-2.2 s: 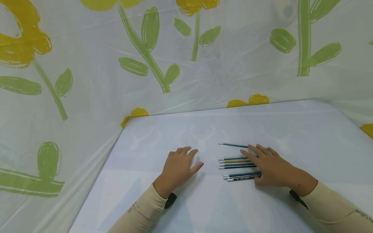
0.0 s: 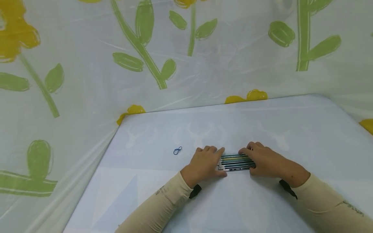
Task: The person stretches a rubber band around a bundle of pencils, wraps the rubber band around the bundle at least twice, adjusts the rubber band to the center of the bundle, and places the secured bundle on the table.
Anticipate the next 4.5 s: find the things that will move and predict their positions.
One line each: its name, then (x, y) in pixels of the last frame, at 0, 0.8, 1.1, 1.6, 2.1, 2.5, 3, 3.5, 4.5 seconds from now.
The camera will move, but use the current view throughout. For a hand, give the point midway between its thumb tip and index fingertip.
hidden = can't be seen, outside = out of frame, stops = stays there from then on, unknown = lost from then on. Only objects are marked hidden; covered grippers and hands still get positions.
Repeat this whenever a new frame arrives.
left hand: (224, 163) (224, 165) (223, 166) (223, 167) (224, 169) stops
right hand: (244, 163) (244, 165) (245, 167) (246, 168) (247, 170) stops

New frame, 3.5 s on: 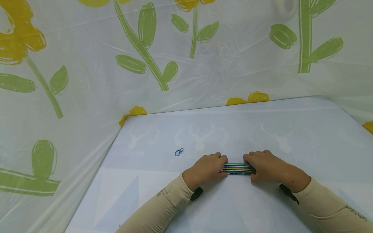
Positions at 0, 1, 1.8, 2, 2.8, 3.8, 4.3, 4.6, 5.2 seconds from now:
bundle of pencils: (246, 169) (246, 169) (247, 170) (246, 170) (247, 167) (247, 161) (248, 162) stops
left hand: (226, 171) (225, 172) (225, 172) (225, 173) (225, 171) (226, 142) (223, 141) (223, 142) (229, 147)
right hand: (248, 173) (249, 174) (249, 176) (250, 177) (247, 173) (242, 167) stops

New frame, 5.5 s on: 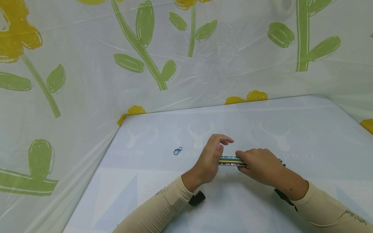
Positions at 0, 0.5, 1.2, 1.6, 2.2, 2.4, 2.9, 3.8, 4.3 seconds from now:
left hand: (227, 143) (226, 142) (214, 137) (201, 133) (182, 142) (180, 145) (175, 150) stops

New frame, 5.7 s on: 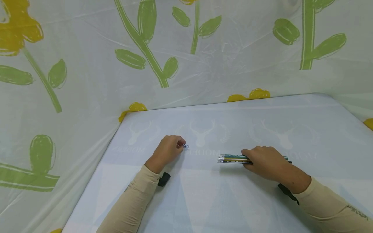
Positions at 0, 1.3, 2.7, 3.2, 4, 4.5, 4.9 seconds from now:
blue rubber band: (185, 146) (190, 145) (199, 150) (199, 147) (194, 154) (198, 155) (200, 155)
left hand: (182, 147) (187, 144) (196, 149) (198, 145) (191, 150) (197, 149) (200, 151)

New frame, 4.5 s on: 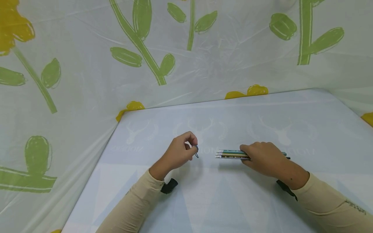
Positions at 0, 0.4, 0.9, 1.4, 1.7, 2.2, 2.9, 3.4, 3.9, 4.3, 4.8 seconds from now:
blue rubber band: (196, 153) (198, 153) (195, 157) (202, 159) (206, 156) (212, 156) (216, 157) (218, 150) (218, 148) stops
left hand: (194, 147) (198, 149) (197, 152) (204, 152) (205, 151) (210, 153) (217, 158) stops

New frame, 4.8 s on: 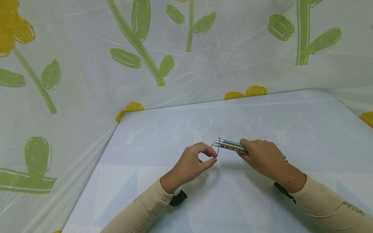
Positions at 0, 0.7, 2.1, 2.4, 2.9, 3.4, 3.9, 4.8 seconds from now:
bundle of pencils: (249, 150) (250, 150) (248, 153) (248, 155) (248, 152) (247, 154) (246, 157) (249, 157)
blue rubber band: (216, 146) (218, 145) (221, 152) (221, 153) (221, 150) (220, 153) (217, 161) (216, 165)
left hand: (216, 159) (217, 158) (224, 165) (223, 165) (223, 163) (218, 158) (214, 155) (212, 161)
right hand: (242, 155) (242, 155) (242, 159) (238, 162) (239, 158) (236, 161) (239, 163) (245, 162)

